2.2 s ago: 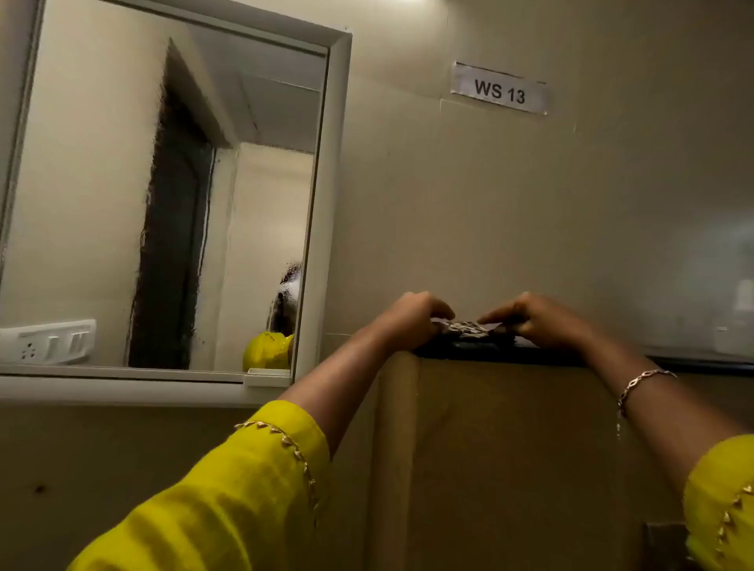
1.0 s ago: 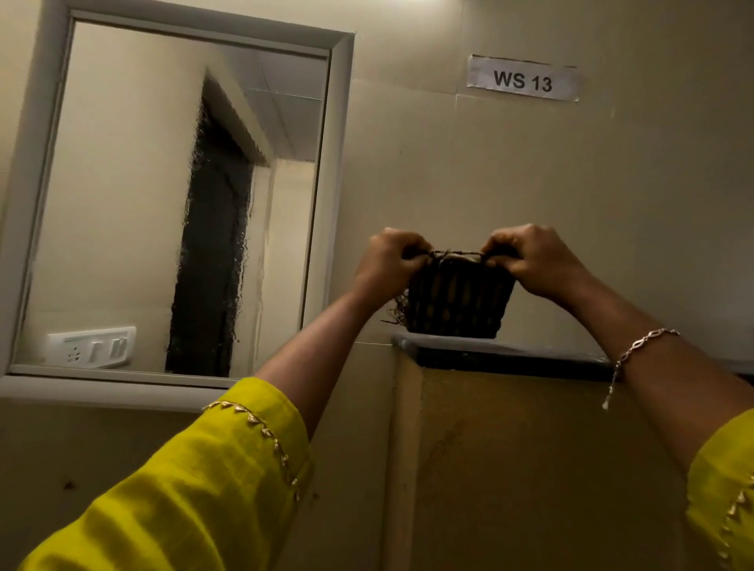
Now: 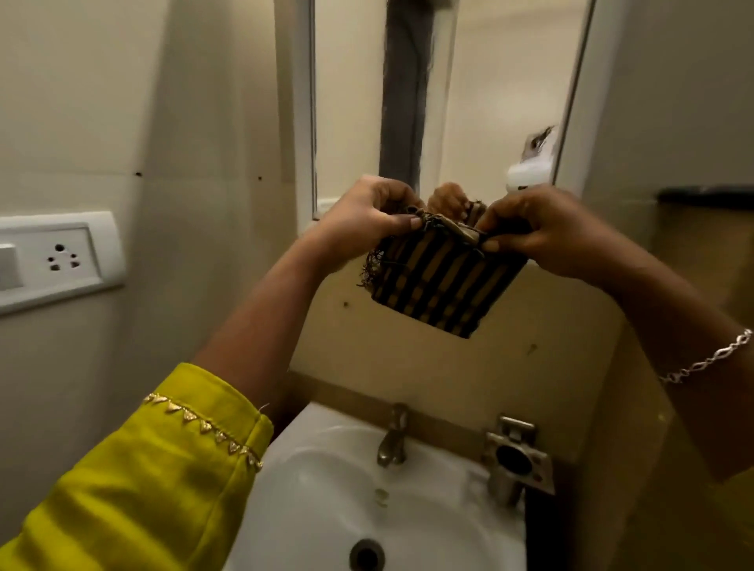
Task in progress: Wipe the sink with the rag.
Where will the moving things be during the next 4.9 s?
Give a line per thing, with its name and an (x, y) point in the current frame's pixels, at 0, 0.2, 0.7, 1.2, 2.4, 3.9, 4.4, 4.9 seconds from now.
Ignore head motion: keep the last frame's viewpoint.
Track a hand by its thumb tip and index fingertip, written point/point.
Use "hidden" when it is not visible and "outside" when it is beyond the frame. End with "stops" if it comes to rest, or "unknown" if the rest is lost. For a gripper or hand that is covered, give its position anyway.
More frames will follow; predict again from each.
black and beige checked rag: (441, 274) (387, 324) (342, 434) (360, 487) (333, 420) (360, 445) (361, 444) (344, 438)
left hand: (419, 222)/(428, 219) (384, 270)/(389, 269) (351, 380)/(359, 382) (286, 501)/(286, 469) outside/(252, 520) (237, 556)/(247, 487) outside/(250, 491) outside/(250, 498)
right hand: (479, 246)/(467, 241) (429, 314)/(406, 300) (353, 426)/(342, 419) (368, 483)/(361, 474) (343, 419)/(343, 417) (340, 481)/(365, 470) (346, 487)/(362, 465) (315, 470)/(319, 461)

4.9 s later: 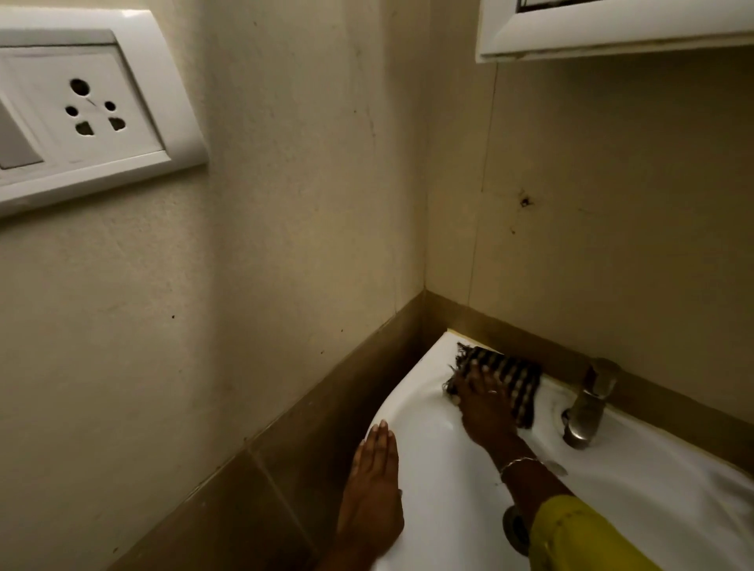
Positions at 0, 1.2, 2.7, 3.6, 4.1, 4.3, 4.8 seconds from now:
black and beige checked rag: (498, 381) (495, 369) (411, 382) (387, 416) (382, 500) (380, 509) (400, 559)
left hand: (400, 524)/(388, 436) (403, 493)/(388, 426) (404, 485)/(385, 443) (394, 459)/(359, 420) (356, 479)/(364, 463) (345, 467)/(374, 488) (373, 467)/(374, 469)
right hand: (462, 414)/(463, 401) (486, 391)/(492, 360) (409, 401)/(402, 394) (363, 455)/(358, 418) (349, 558)/(342, 507) (345, 551)/(344, 484) (367, 551)/(379, 483)

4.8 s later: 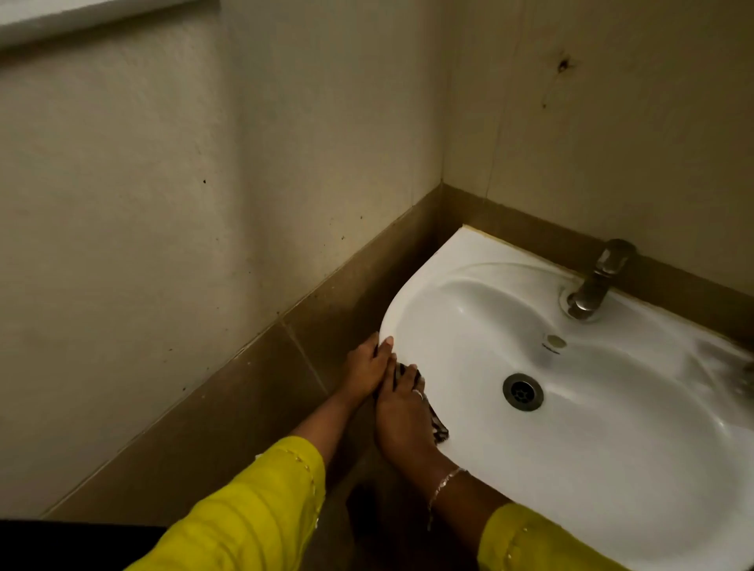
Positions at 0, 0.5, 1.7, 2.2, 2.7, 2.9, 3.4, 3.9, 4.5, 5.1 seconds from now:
black and beige checked rag: (417, 406) (424, 417) (507, 520) (475, 498) (630, 564) (572, 550) (708, 562) outside (739, 435) (726, 388)
left hand: (393, 339)/(394, 343) (395, 354)/(383, 335) (441, 380)/(425, 378) (437, 383)/(420, 376) (461, 412)/(439, 397) (467, 410)/(441, 405) (472, 408)/(439, 402) (465, 406)/(438, 403) (478, 409)/(441, 403) (477, 410)/(439, 408)
right hand: (389, 401)/(399, 351) (389, 419)/(399, 405) (477, 539)/(477, 482) (453, 510)/(455, 464) outside/(580, 524) outside/(533, 517) outside/(649, 530) (715, 516)/(686, 488) (706, 431)/(747, 399) (692, 400)/(728, 368)

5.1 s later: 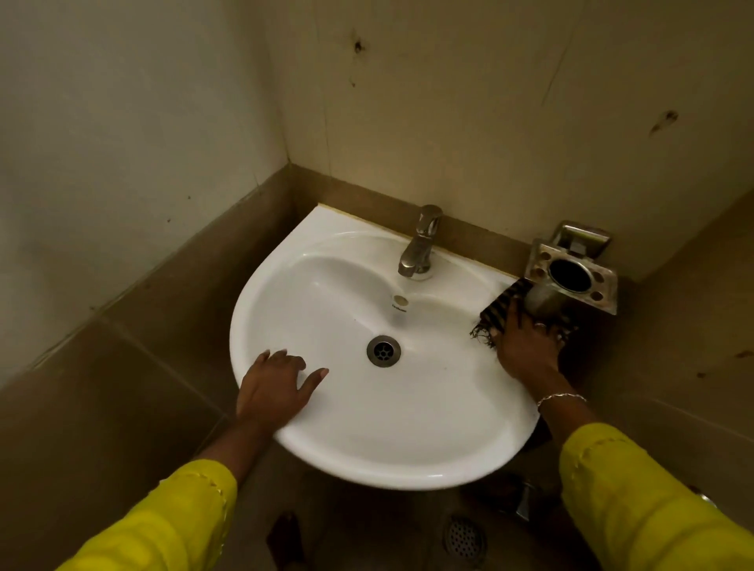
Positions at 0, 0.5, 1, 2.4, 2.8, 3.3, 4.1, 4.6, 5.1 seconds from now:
black and beige checked rag: (515, 314) (481, 288) (464, 282) (415, 292) (379, 260) (361, 254) (262, 321) (280, 367) (303, 395)
left hand: (325, 370)/(299, 377) (324, 362)/(300, 376) (322, 361)/(300, 371) (319, 359)/(301, 375) (315, 356)/(301, 376) (302, 359)/(300, 347) (296, 341)/(275, 309) (276, 349)/(263, 315) (279, 343)/(271, 326)
right hand: (495, 328)/(517, 299) (457, 296)/(478, 272) (434, 293)/(444, 280) (416, 334)/(403, 293) (370, 276)/(382, 237) (344, 260)/(350, 231) (272, 344)/(275, 322) (262, 373)/(258, 348) (274, 399)/(268, 371)

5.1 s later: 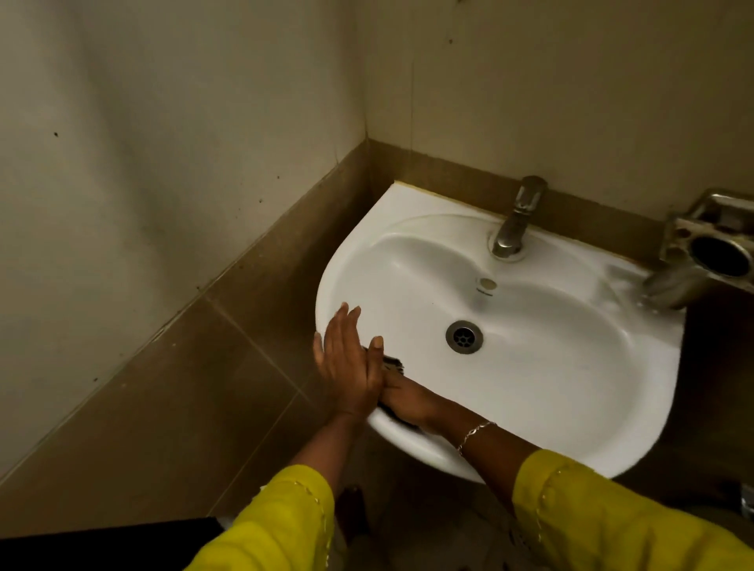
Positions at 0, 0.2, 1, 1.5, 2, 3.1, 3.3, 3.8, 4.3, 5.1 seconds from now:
black and beige checked rag: (391, 379) (408, 390) (423, 428) (569, 437) (548, 319) (453, 277) (428, 270) (399, 293) (367, 325) (471, 423)
left hand: (374, 326)/(360, 308) (395, 336)/(382, 322) (411, 346)/(389, 347) (425, 374)/(392, 356) (424, 371)/(393, 363) (421, 362)/(399, 361) (419, 356)/(403, 357) (409, 349)/(396, 334) (411, 344)/(393, 323) (407, 347)/(393, 344)
right hand: (364, 382)/(355, 353) (376, 400)/(366, 365) (395, 424)/(392, 393) (561, 458)/(523, 423) (557, 337)/(519, 323) (450, 294)/(427, 272) (457, 301)/(426, 279) (378, 302)/(379, 278) (373, 351)/(372, 330) (449, 430)/(434, 400)

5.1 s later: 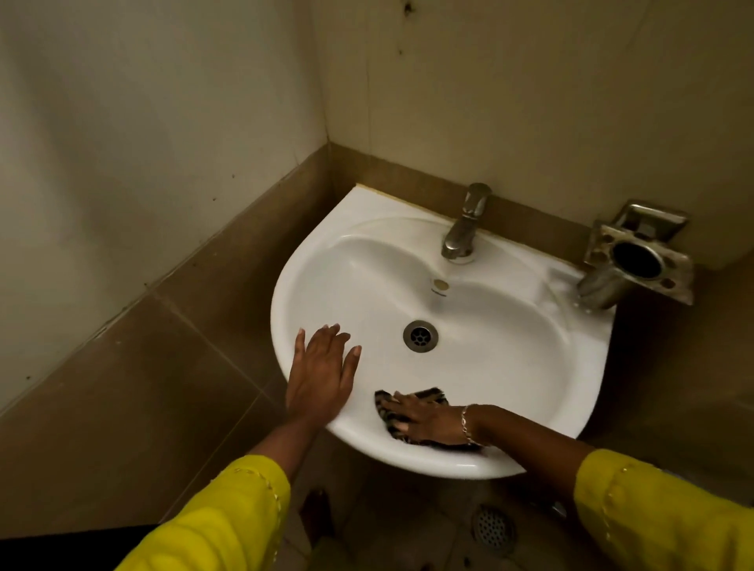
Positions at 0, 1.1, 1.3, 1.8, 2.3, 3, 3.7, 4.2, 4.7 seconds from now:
black and beige checked rag: (418, 417) (425, 298) (398, 296) (343, 319) (374, 390) (479, 386) (434, 330) (371, 331) (440, 378)
left hand: (357, 344)/(347, 341) (356, 341)/(350, 343) (354, 342)/(351, 341) (353, 342)/(344, 317) (352, 347)/(342, 325) (356, 340)/(342, 332) (353, 346)/(344, 329) (356, 343)/(345, 332) (352, 348)/(342, 337)
right hand: (397, 424)/(385, 395) (425, 314)/(401, 292) (391, 311)/(375, 282) (320, 324)/(324, 296) (345, 398)/(339, 364) (474, 399)/(450, 376) (422, 339)/(421, 309) (358, 346)/(355, 314) (445, 388)/(421, 368)

